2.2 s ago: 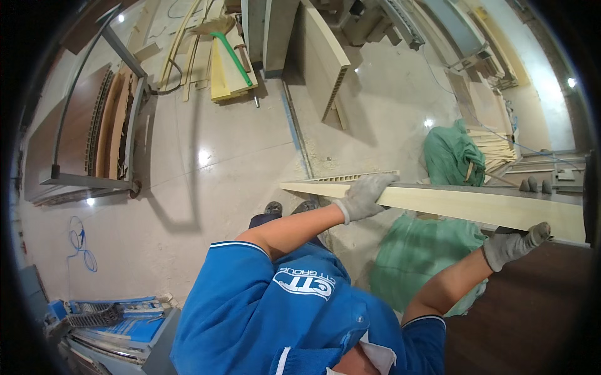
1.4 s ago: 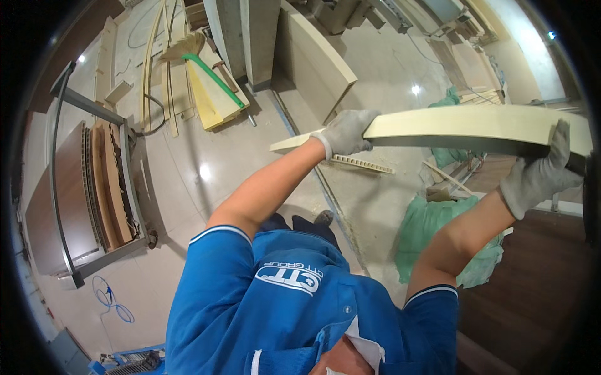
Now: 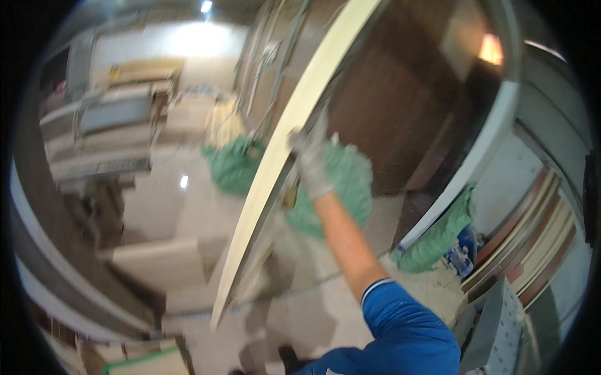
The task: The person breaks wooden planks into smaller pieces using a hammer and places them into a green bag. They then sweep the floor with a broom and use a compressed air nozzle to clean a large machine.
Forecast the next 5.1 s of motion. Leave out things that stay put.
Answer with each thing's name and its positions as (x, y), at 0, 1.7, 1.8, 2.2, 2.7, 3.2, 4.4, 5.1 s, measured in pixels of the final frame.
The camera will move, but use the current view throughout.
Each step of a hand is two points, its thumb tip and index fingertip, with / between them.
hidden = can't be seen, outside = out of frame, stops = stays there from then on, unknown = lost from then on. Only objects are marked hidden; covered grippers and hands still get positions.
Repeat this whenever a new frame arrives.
long brown laminated plank with cream edges: (285, 150) hidden hidden (222, 302) (206, 261) (279, 239) (348, 280) (339, 315)
red-headed hammer with wooden handle: hidden (178, 325) (198, 328) (254, 323) (286, 316) (295, 316) (325, 329) (348, 331)
left hand: (265, 368)/(262, 368) (187, 331)/(183, 323) (205, 330)/(201, 322) (262, 331)/(265, 325) (212, 279)/(213, 269) (270, 296)/(253, 281) (301, 317)/(296, 304) (304, 329)/(303, 314)

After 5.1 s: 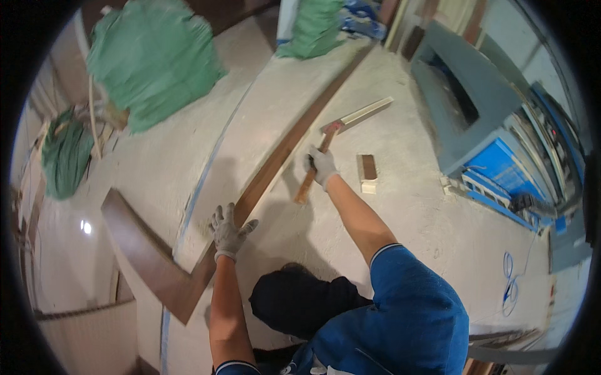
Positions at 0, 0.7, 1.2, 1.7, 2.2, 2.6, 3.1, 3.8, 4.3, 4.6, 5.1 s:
long brown laminated plank with cream edges: (280, 155) (230, 221) stops
red-headed hammer with wooden handle: (316, 161) (194, 262) (188, 284) (114, 176) (163, 232) (192, 257) (134, 179) (197, 328) (197, 345) (197, 345) (119, 279)
short silver metal pipe: outside outside outside outside outside outside outside outside (211, 374) outside outside
left hand: (253, 226)/(228, 206) (226, 308)/(225, 314) (235, 321)/(236, 324) (237, 324)/(237, 328) (243, 318)/(242, 321) (238, 317)/(237, 319) (195, 350)/(191, 352) outside (210, 360)/(213, 359) outside/(217, 373) (198, 348)/(199, 346)
right hand: (309, 144)/(310, 148) (194, 268)/(199, 261) (173, 279)/(173, 273) (144, 258)/(139, 245) (85, 155)/(83, 145) (211, 254)/(211, 251) (170, 249)/(162, 245) (213, 320)/(207, 310) (210, 329)/(195, 324) (212, 331)/(200, 327) (130, 293)/(127, 275)

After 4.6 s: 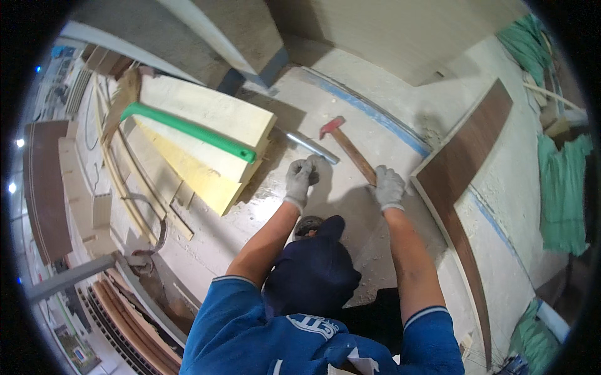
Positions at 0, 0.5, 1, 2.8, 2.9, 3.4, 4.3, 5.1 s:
long brown laminated plank with cream edges: (458, 239) (458, 239) (468, 267) (463, 267) (462, 266) (463, 273) (437, 277) (434, 269)
red-headed hammer with wooden handle: (353, 153) (521, 185) (449, 211) hidden (552, 308) (479, 218) hidden (527, 290)
left hand: (307, 163)/(308, 164) (364, 171)/(363, 170) (408, 164)/(398, 149) (404, 173)/(403, 162) (404, 172)/(402, 162) (398, 175)/(398, 169) (381, 194)/(370, 188) (390, 202)/(392, 183)
right hand: (370, 186)/(378, 173) (516, 206)/(519, 195) (449, 234)/(456, 230) (559, 287)/(556, 274) (544, 272)/(543, 259) (472, 244)/(464, 254) unknown

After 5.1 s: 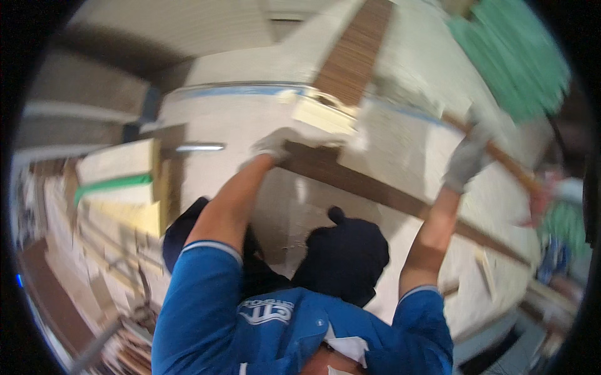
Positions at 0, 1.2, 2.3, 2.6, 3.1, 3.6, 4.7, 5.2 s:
long brown laminated plank with cream edges: (385, 195) (378, 195) (420, 211) (440, 219) (502, 302) (539, 352) hidden hidden
red-headed hammer with wooden handle: (498, 157) (348, 92) (191, 134) (191, 134) (191, 134) (191, 134) hidden hidden
left hand: (293, 154)/(289, 137) (283, 186)/(285, 171) (300, 180)/(329, 155) (295, 176)/(327, 153) (136, 295)/(191, 196) unknown
right hand: (480, 123)/(476, 118) (336, 126)/(347, 119) (398, 228)/(396, 226) (418, 232)/(414, 235) (499, 309)/(483, 279) (537, 348)/(536, 327) unknown

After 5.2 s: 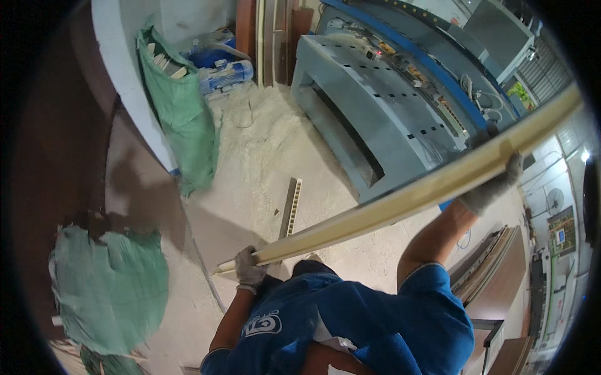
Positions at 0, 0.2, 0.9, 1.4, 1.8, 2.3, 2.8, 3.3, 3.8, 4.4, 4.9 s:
long brown laminated plank with cream edges: (404, 202) (397, 199) (374, 109) (356, 73) (343, 50) (315, 12) outside outside (273, 19) stops
left hand: (271, 260)/(254, 249) (291, 224)/(282, 208) (307, 88)/(307, 76) (302, 60)/(303, 52) (297, 50)/(298, 45) (290, 32)/(286, 29) (275, 21)/(270, 22) (262, 23)/(257, 21) (246, 39)/(244, 38) (278, 55)/(279, 58) (310, 94)/(309, 95)
right hand: (515, 158)/(502, 128) (525, 156)/(508, 139) (456, 70)/(458, 72) (380, 15)/(391, 19) outside outside outside outside (274, 23)/(276, 25) (255, 117)/(248, 118) (231, 136)/(228, 140)

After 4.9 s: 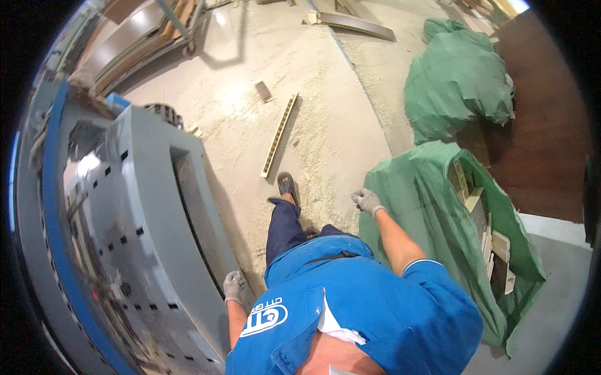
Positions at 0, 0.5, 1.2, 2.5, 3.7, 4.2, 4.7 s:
short hollow-core brown plank: (281, 135) (281, 135) (281, 120) (467, 133) (459, 255) (489, 241) (473, 239)
left hand: (238, 271)/(238, 271) (258, 165)/(248, 162) (273, 155)/(267, 151) (392, 74)/(412, 81) (429, 166)/(432, 172) (426, 163)/(431, 172) (431, 170)/(435, 172)
right hand: (353, 197)/(356, 196) (346, 142)/(347, 148) (317, 151)/(320, 152) (464, 122)/(486, 154) (482, 276)/(481, 291) (509, 257)/(504, 277) (468, 277)/(487, 289)

